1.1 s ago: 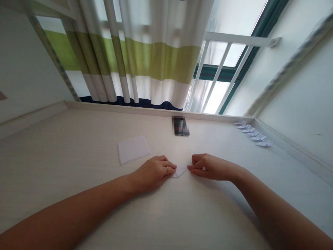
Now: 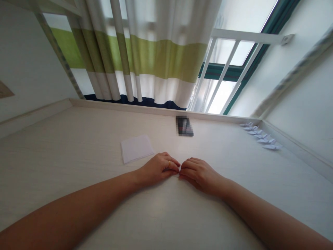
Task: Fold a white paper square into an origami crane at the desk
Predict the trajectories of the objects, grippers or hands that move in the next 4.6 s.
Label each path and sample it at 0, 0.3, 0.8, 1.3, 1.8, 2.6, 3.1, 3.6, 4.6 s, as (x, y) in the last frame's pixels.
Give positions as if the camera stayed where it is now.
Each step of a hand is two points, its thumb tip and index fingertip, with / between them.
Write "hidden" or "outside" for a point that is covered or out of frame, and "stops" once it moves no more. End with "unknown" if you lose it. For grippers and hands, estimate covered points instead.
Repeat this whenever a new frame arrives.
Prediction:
right hand: (181, 176)/(180, 176) (182, 174)/(180, 175) (184, 173)/(180, 175) (188, 174)/(183, 176) (190, 175)/(184, 175) (184, 169)/(183, 174) (185, 171)/(184, 174) (185, 170)/(184, 172) (178, 172)/(182, 169)

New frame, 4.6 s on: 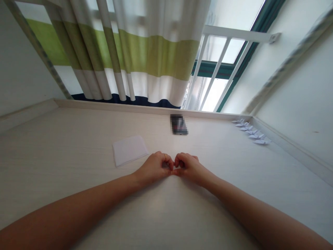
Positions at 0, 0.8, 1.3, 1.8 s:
left hand: (177, 171)/(174, 170) (168, 173)/(175, 165) (172, 175)/(177, 175) (172, 173)/(175, 171)
right hand: (173, 172)/(176, 168) (183, 172)/(177, 167) (179, 173)/(179, 177) (176, 187)/(175, 188)

